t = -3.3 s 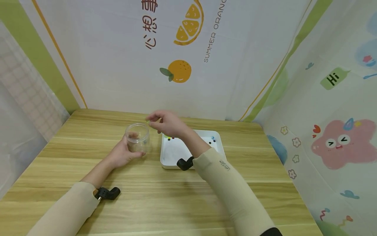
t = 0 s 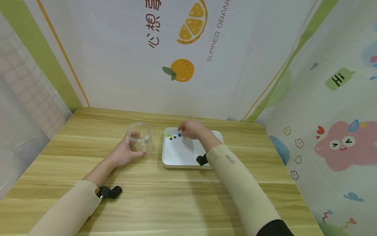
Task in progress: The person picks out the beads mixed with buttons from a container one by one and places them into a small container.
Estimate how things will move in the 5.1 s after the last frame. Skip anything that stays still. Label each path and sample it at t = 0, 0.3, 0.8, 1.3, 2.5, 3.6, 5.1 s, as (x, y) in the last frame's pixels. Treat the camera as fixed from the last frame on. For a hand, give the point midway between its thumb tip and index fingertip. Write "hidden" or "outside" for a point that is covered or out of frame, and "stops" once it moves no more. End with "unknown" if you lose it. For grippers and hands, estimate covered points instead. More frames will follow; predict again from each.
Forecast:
dark blue bead: (179, 135) (179, 135) (180, 136) (182, 136) (184, 132) (155, 118) hidden
right hand: (178, 133) (177, 135) (178, 139) (179, 137) (181, 132) (151, 119) (171, 123)

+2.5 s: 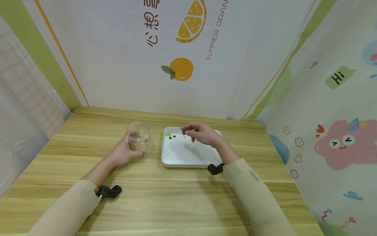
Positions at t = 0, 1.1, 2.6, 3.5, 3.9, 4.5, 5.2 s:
dark blue bead: (184, 132) (154, 117) hidden (133, 145) stops
right hand: (180, 131) (150, 119) (171, 122) (205, 128) (213, 135) (212, 135) (211, 139)

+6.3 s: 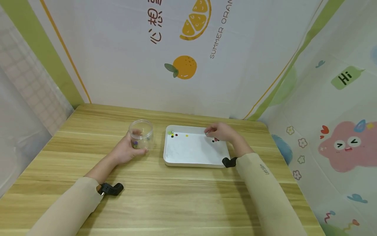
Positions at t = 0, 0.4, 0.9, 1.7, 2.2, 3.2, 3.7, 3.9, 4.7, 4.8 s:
light blue bead: hidden (203, 131) (196, 129) (184, 123) (169, 114) (154, 131) (148, 138) stops
right hand: (203, 134) (200, 133) (193, 130) (180, 124) (165, 115) (142, 126) (151, 123) (160, 124) (181, 131) (182, 130)

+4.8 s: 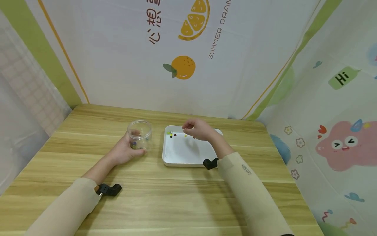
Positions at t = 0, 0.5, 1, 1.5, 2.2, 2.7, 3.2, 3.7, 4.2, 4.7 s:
white bead: (171, 132) (171, 132) hidden hidden hidden (179, 134) (182, 133) (178, 130) (168, 122) (155, 117)
right hand: (181, 131) (173, 131) (169, 133) (169, 133) (171, 137) (175, 136) (178, 135) (174, 131) (164, 123) (150, 118)

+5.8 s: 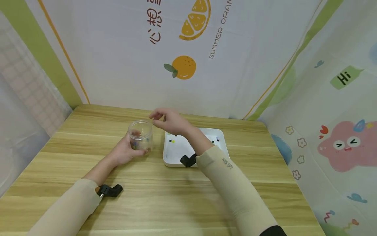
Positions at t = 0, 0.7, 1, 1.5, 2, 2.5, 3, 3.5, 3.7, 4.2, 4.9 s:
light green bead: (169, 133) (169, 133) (169, 133) (169, 133) (169, 133) (169, 135) (168, 139) (172, 138) (173, 138) (177, 138) hidden
right hand: (148, 122) (172, 129) (176, 129) (173, 134) (169, 135) (168, 136) (166, 140) (166, 143) (168, 142) (176, 138) (182, 136)

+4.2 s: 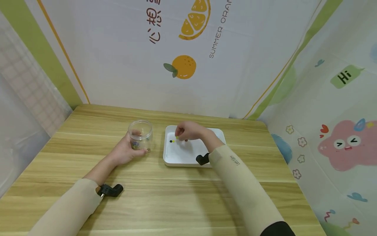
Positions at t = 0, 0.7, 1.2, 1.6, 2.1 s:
right hand: (176, 138) (182, 136) (179, 131) (169, 122) (148, 120)

